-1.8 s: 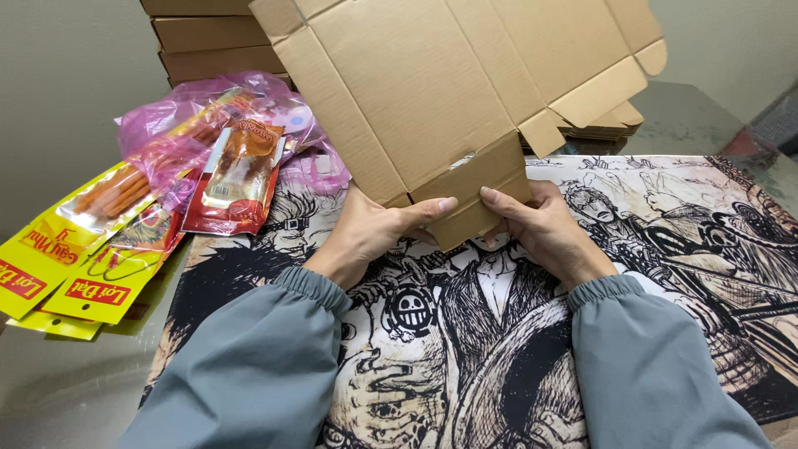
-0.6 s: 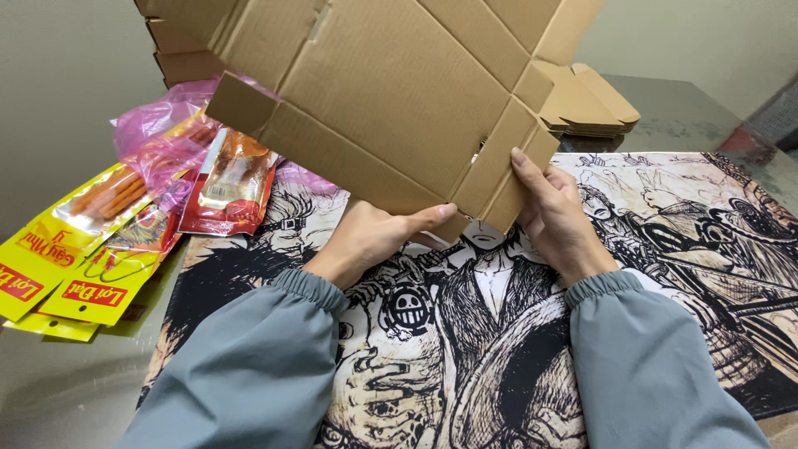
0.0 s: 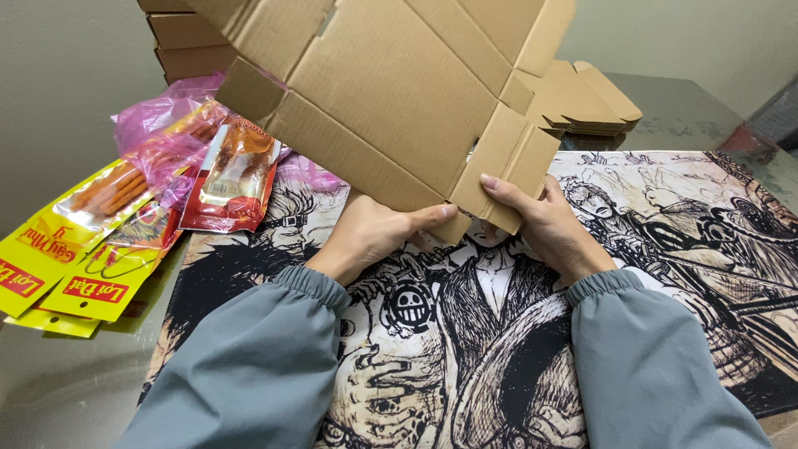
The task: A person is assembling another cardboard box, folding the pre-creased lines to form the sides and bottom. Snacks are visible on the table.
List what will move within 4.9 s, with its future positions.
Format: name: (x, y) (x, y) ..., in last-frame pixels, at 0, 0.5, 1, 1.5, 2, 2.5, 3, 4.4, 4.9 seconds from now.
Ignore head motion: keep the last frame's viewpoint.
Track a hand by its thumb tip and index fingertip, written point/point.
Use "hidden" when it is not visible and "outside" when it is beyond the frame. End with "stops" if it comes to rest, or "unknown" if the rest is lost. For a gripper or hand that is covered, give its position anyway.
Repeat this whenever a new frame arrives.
left hand: (451, 214)/(437, 203) (454, 217)/(448, 223) (454, 218)/(446, 220) (452, 217)/(447, 221) (454, 214)/(450, 216) (452, 216)/(450, 219) (453, 212)/(453, 220) (455, 214)/(452, 227) (452, 185)/(451, 188)
right hand: (484, 180)/(485, 177) (489, 181)/(484, 177) (488, 180)/(483, 175) (484, 182)/(480, 178) (479, 195)/(476, 181) (480, 197)/(479, 180) (481, 196)/(477, 190) (483, 196)/(476, 186) (476, 199)/(471, 186)

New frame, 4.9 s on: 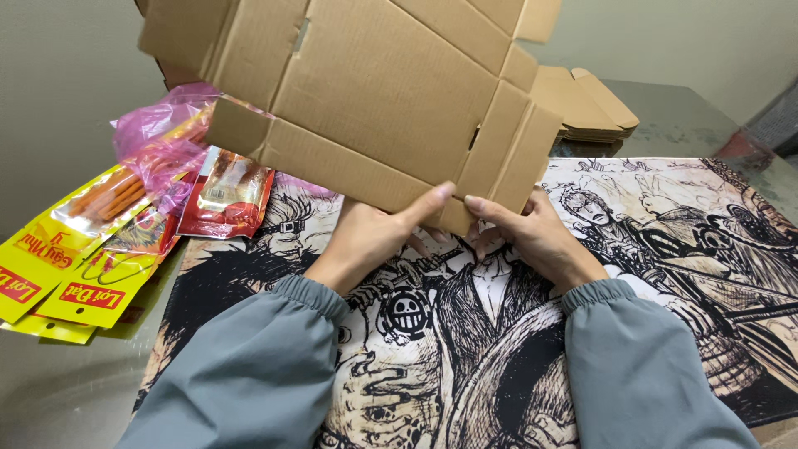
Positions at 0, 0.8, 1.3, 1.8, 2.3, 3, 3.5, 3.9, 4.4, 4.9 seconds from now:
flat brown cardboard box blank: (389, 90) (429, 94) (440, 99) (441, 100) (454, 110) (475, 103) (480, 105) (489, 109) (481, 108) (472, 100)
left hand: (449, 193)/(448, 195) (418, 162)/(420, 176) (430, 172)/(438, 191) (417, 155)/(440, 158) (432, 171)/(443, 183) (437, 172)/(432, 187) (440, 173)/(437, 185) (450, 181)/(445, 187) (443, 175)/(441, 186) (427, 172)/(425, 188)
right hand: (472, 206)/(468, 192) (492, 179)/(485, 159) (526, 171)/(508, 165) (514, 169)/(501, 168) (516, 169)/(504, 167) (533, 157)/(516, 153) (525, 163)/(509, 157) (512, 181)/(489, 174) (517, 169)/(496, 161) (521, 168)/(502, 155)

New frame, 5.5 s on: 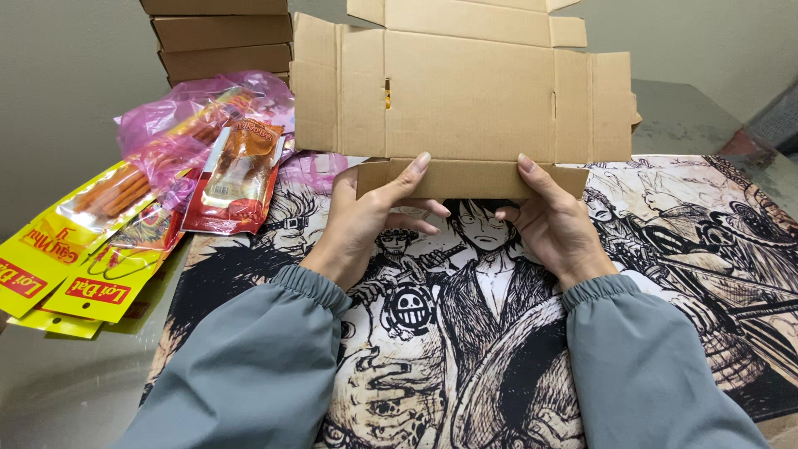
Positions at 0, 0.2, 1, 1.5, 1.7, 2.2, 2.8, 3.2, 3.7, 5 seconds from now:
flat brown cardboard box blank: (470, 99) (472, 95) (470, 97) (441, 88) (439, 86) (438, 86) (461, 95) (477, 103) (482, 97) (447, 112)
left hand: (432, 158)/(428, 165) (433, 158)/(431, 168) (429, 158)/(432, 176) (413, 157)/(426, 171) (413, 157)/(426, 169) (407, 152)/(429, 165) (434, 175)/(438, 187) (431, 160)/(464, 173) (418, 171)/(440, 141) (414, 147)/(417, 147)
right hand: (526, 167)/(514, 157) (525, 167)/(512, 157) (524, 169)/(504, 157) (578, 138)/(547, 136) (582, 136)/(549, 136) (579, 140)/(544, 133) (541, 153)/(517, 152) (559, 148)/(542, 143) (558, 147)/(550, 142) (495, 154)/(529, 101)

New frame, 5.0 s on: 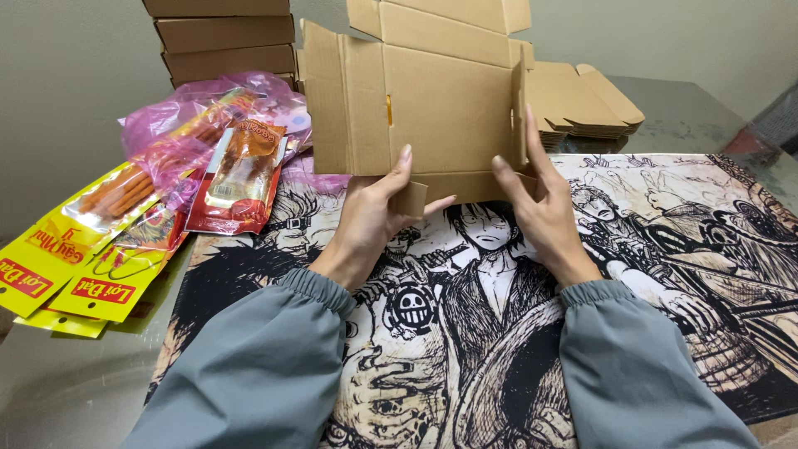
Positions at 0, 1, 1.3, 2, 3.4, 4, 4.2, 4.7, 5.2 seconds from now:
flat brown cardboard box blank: (449, 112) (462, 119) (449, 120) (460, 129) (479, 137) (448, 122) (459, 129) (465, 136) (458, 146)
left hand: (415, 148)/(419, 147) (423, 155)/(415, 146) (405, 148)/(400, 141) (412, 153)/(409, 147) (436, 169)/(432, 166) (392, 152)/(392, 159) (399, 156)/(399, 163) (436, 148)/(395, 106) (406, 169)/(388, 123)
right hand: (497, 155)/(530, 101) (522, 161)/(540, 123) (526, 149)/(533, 134) (512, 165)/(522, 142) (538, 160)/(526, 155) (503, 165)/(556, 112) (569, 131)/(547, 146) (570, 136)/(567, 160) (561, 135)/(549, 160)

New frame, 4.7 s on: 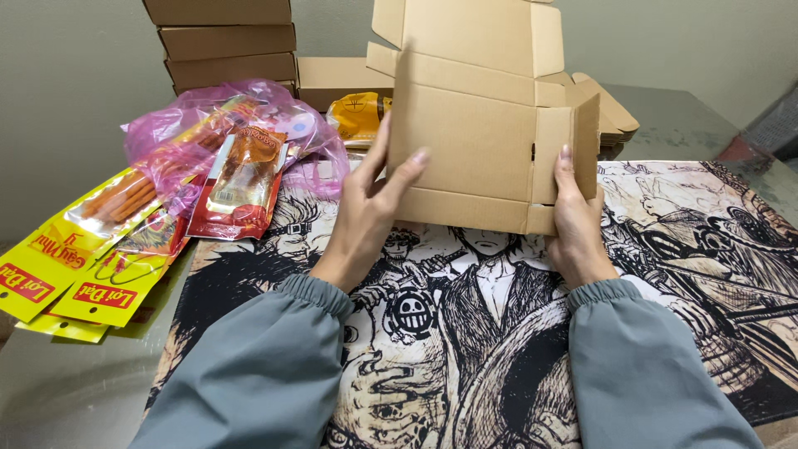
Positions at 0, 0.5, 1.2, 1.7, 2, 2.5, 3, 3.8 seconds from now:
flat brown cardboard box blank: (464, 143) (457, 153) (432, 168) (442, 164) (453, 174) (452, 174) (445, 183) (446, 188)
left hand: (436, 155)/(396, 114) (406, 175)/(389, 130) (374, 170)/(359, 127) (386, 162)/(355, 121) (414, 186)/(384, 143) (386, 171)/(387, 173) (383, 147)/(378, 154) (370, 154)/(348, 128)
right hand: (566, 143)/(564, 167) (558, 143)/(546, 166) (469, 203)/(482, 178) (557, 165)/(511, 155) (514, 170)/(514, 165) (530, 153)/(522, 172) (528, 167)/(520, 172) (537, 175)/(544, 135)

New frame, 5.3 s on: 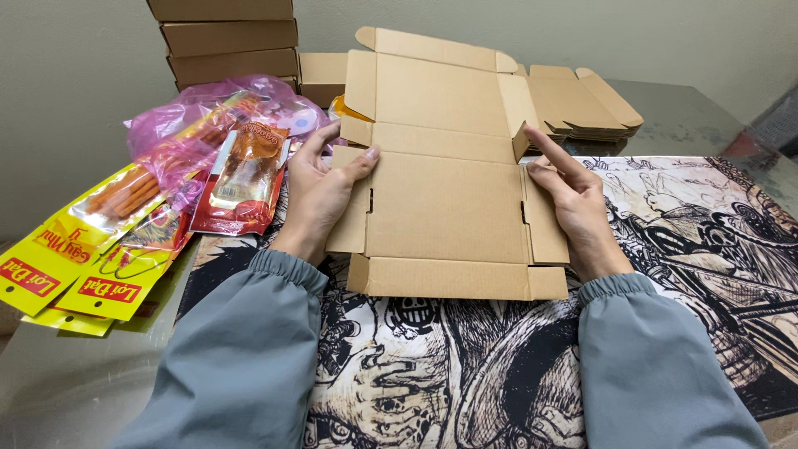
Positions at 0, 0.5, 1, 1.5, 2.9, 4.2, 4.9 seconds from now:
flat brown cardboard box blank: (446, 185) (448, 183) (450, 186) (448, 185) (463, 195) (450, 205) (450, 211)
left hand: (372, 152)/(347, 123) (371, 149)/(341, 122) (376, 155)/(361, 121) (370, 156)/(358, 124) (389, 143)/(389, 159) (387, 161)/(382, 176) (377, 162)/(360, 115)
right hand: (527, 168)/(532, 130) (531, 163)/(549, 120) (532, 164)/(547, 126) (529, 164)/(543, 127) (555, 183)/(555, 131) (533, 191)/(551, 112) (536, 189)/(539, 121)

